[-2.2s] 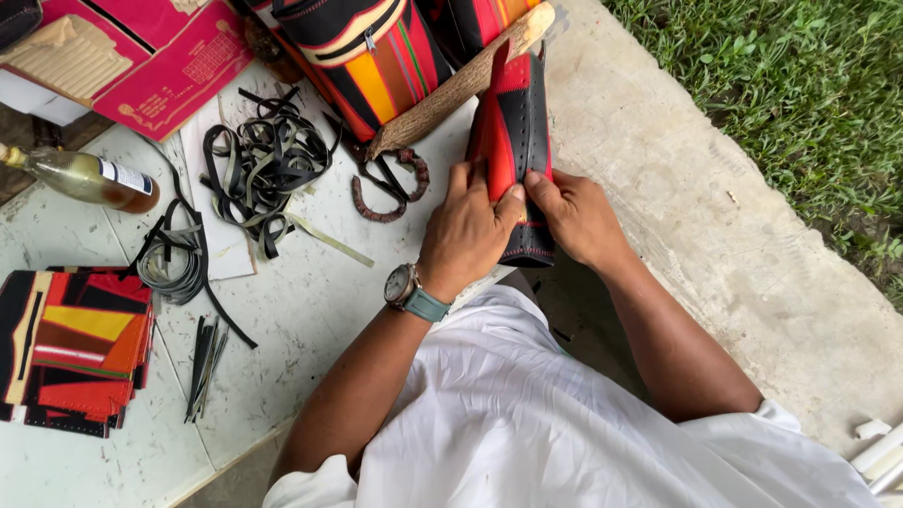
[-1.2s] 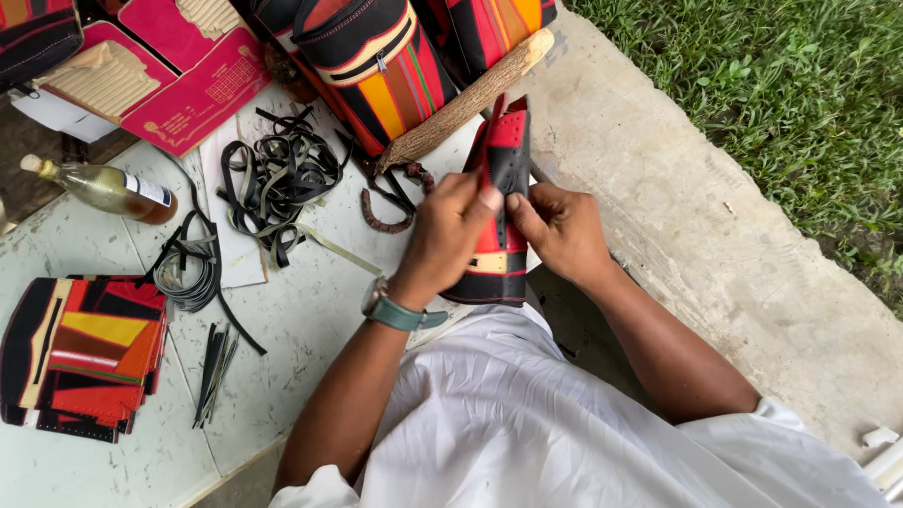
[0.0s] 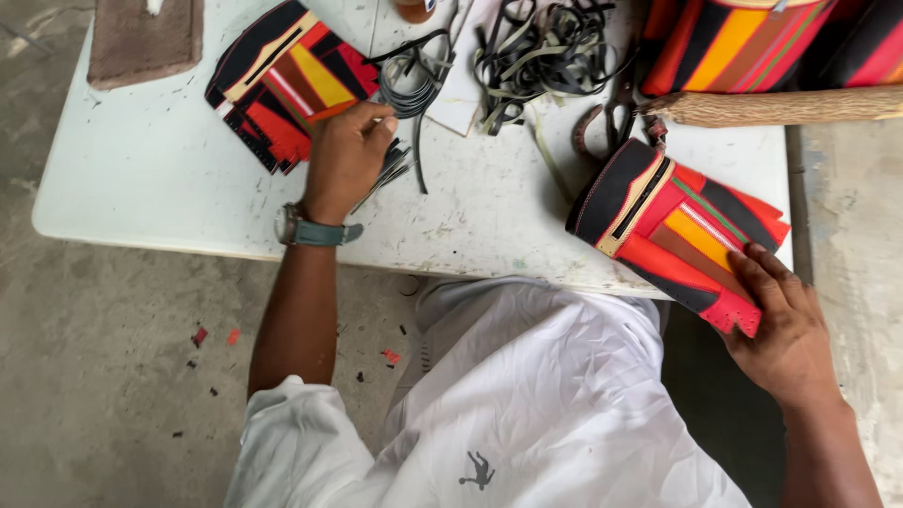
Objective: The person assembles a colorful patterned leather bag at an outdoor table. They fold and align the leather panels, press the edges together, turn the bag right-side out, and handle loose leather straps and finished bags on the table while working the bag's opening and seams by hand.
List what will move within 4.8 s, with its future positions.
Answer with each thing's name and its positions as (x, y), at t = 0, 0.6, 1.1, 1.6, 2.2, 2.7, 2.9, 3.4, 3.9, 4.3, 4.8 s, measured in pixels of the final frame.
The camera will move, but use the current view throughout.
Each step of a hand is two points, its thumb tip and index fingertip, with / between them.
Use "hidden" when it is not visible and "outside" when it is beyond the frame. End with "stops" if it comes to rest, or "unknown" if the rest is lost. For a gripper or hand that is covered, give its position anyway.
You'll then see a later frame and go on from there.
colorful patchwork leather bag: (674, 233) (674, 214) stops
thin curved black leather strip: hidden hidden hidden hidden hidden hidden hidden hidden (429, 37) (447, 69) (428, 56)
left hand: (393, 125)/(389, 117) (372, 99)/(369, 99) (384, 169)/(363, 155) (394, 69)/(380, 102) (377, 56)/(382, 56) (430, 120)/(433, 104) (369, 54)/(370, 50) (390, 84)/(380, 83) (388, 90)/(387, 80) (430, 104)/(425, 98) (432, 65)/(425, 60)
right hand: (714, 310)/(737, 252) (814, 287)/(832, 250) (732, 265)/(755, 272) (696, 270)/(703, 254) (546, 161)/(543, 143) (491, 100)/(489, 70) (472, 100)/(470, 87) (413, 99)/(415, 95) (451, 32)/(449, 39) (478, 29)/(474, 29) (432, 54)/(440, 70)

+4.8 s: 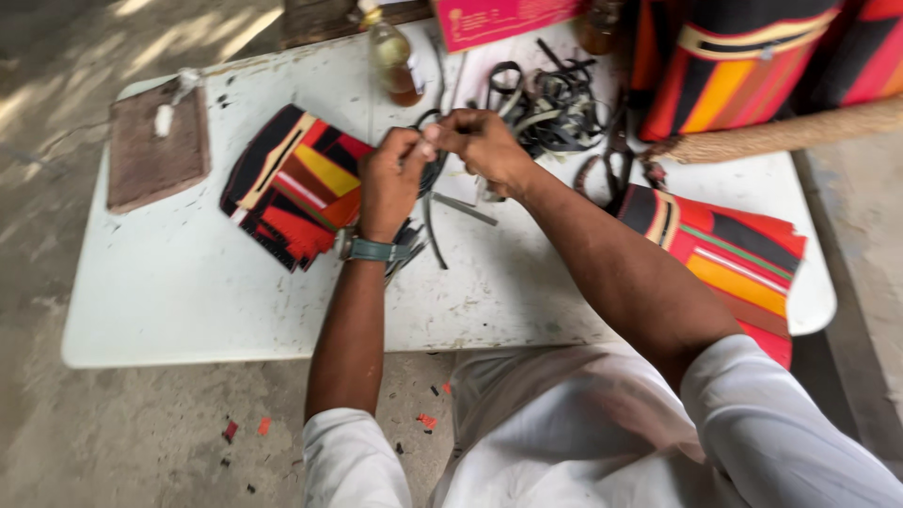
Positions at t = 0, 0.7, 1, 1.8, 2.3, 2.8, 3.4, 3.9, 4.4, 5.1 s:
colorful patchwork leather bag: (713, 268) (713, 268) (713, 268) (676, 267) (865, 201) outside outside outside outside (845, 336)
thin curved black leather strip: (427, 138) hidden hidden (892, 170) outside stops
coil of grey leather lacing: (427, 162) (427, 144) (408, 164) stops
left hand: (431, 143)/(423, 139) (437, 172)/(422, 163) (560, 188)/(548, 166) (560, 233)/(546, 223) (643, 159)/(653, 153) (853, 279)/(840, 285) (776, 234)/(839, 215) (846, 325)/outside (902, 326)/outside (886, 287)/outside
right hand: (430, 133)/(438, 145) (677, 47)/(696, 61) outside (889, 129)/(878, 148) outside outside outside outside outside outside/(867, 310)

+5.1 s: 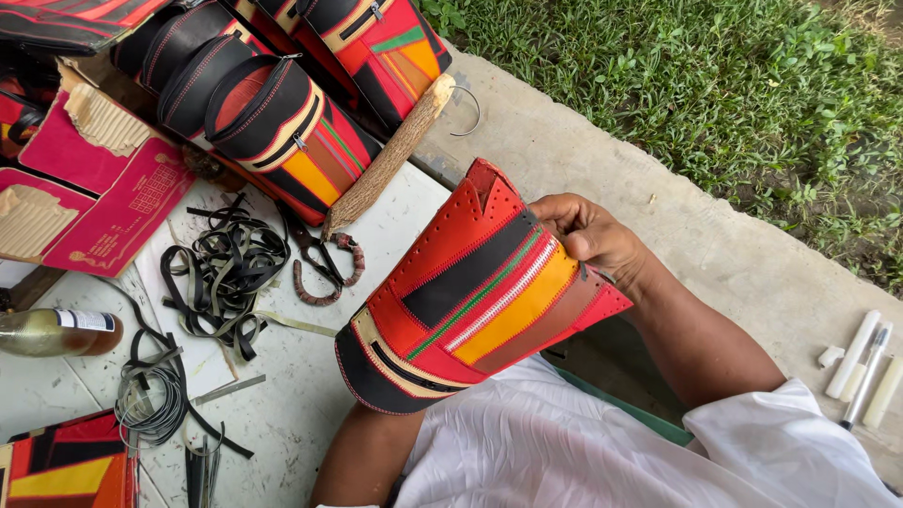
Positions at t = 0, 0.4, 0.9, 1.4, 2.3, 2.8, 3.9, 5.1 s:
colorful patchwork leather bag: (473, 289) (425, 307) (497, 239) (585, 128) (558, 136) (563, 144) (572, 135) (572, 132)
left hand: (449, 254)/(502, 193) (420, 252)/(476, 201) (462, 228)/(490, 198) (606, 208)/(545, 137) (524, 203)/(520, 134) (510, 204)/(509, 141) (519, 243)/(516, 212) (517, 249)/(526, 214)
right hand: (578, 246)/(520, 227) (569, 186)/(561, 146) (579, 189)/(579, 198) (650, 176)/(651, 174) (559, 210)/(553, 210) (551, 193)/(553, 159) (543, 203)/(541, 176) (553, 188)/(553, 157)

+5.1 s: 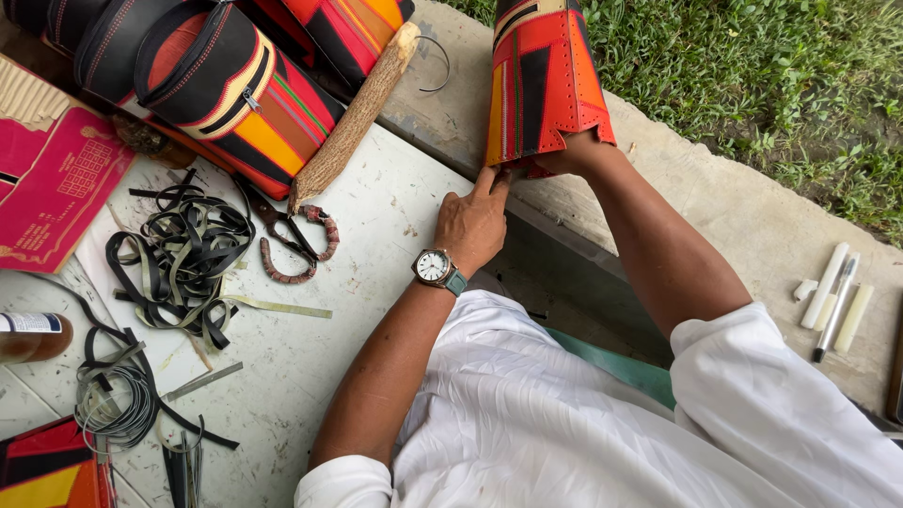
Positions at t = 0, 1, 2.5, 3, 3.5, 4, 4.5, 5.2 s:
left hand: (496, 212)/(503, 174) (493, 215)/(504, 174) (491, 217)/(504, 170) (514, 195)/(511, 179) (526, 207)/(524, 193) (490, 135)/(483, 107) (480, 142)/(476, 106) (496, 126)/(489, 103)
right hand: (527, 146)/(526, 114) (525, 140)/(526, 100) (503, 110)/(516, 46) (508, 143)/(504, 95) (497, 137)/(496, 84) (497, 116)/(511, 41) (489, 97)/(508, 33) (491, 87)/(503, 34)

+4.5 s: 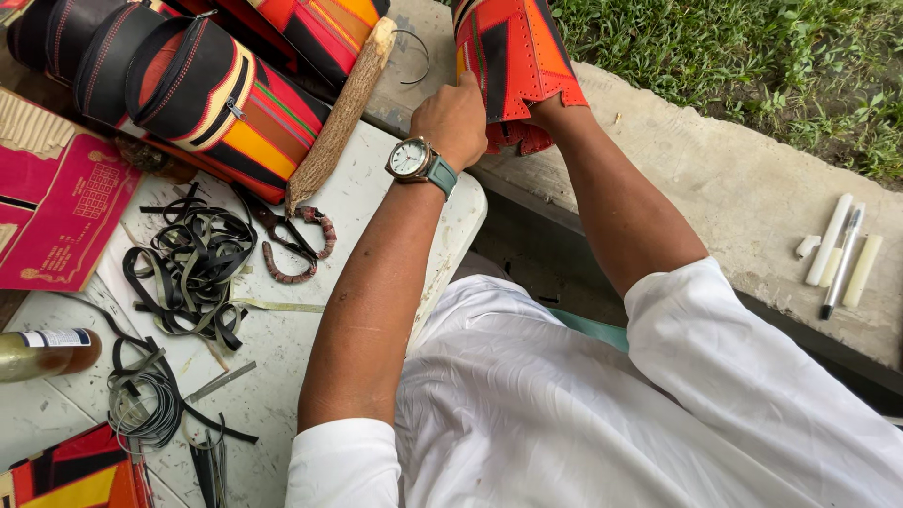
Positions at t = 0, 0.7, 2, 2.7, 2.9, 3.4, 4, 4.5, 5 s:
colorful patchwork leather bag: (515, 63) (519, 60) (499, 52) (498, 58) (499, 54) (488, 51) (500, 63) (506, 64) (498, 64)
left hand: (468, 129)/(461, 94) (482, 112)/(473, 89) (449, 84)/(448, 81) (448, 86)/(449, 81) (451, 92)/(453, 84) (439, 95)/(440, 89) (450, 102)/(452, 94) (454, 106)/(452, 92) (446, 106)/(446, 91)
right hand: (474, 84)/(487, 18) (475, 74)/(483, 19) (487, 126)/(485, 115) (453, 87)/(451, 70) (452, 63)/(451, 47) (456, 126)/(461, 120) (463, 41)/(465, 35) (469, 41)/(467, 35) (476, 139)/(479, 135)

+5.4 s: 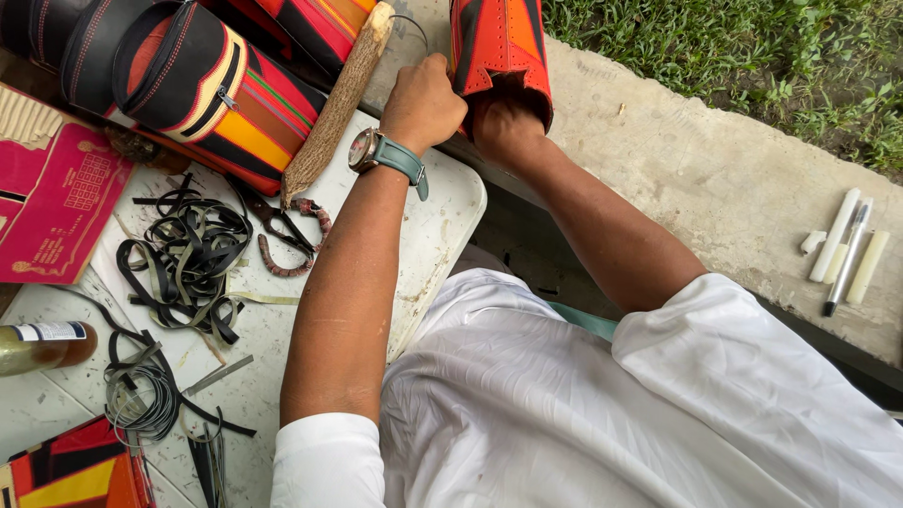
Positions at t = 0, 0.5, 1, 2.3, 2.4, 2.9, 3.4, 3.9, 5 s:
colorful patchwork leather bag: (499, 52) (500, 54) (496, 58) (502, 47) (501, 48) (499, 56) (512, 66) (515, 67) (501, 102)
left hand: (445, 97)/(444, 80) (448, 96)/(450, 78) (441, 94)/(445, 75) (479, 122)/(466, 101) (475, 121)/(466, 93) (470, 138)/(453, 99) (492, 152)/(469, 125) (489, 144)/(460, 114) (472, 176)/(465, 164)
right hand: (477, 123)/(482, 113) (468, 128)/(468, 119) (455, 120)/(451, 105) (508, 169)/(508, 120) (500, 150)/(501, 110) (462, 82)/(461, 72) (488, 82)/(484, 68) (543, 161)/(533, 143) (451, 28)/(435, 30)

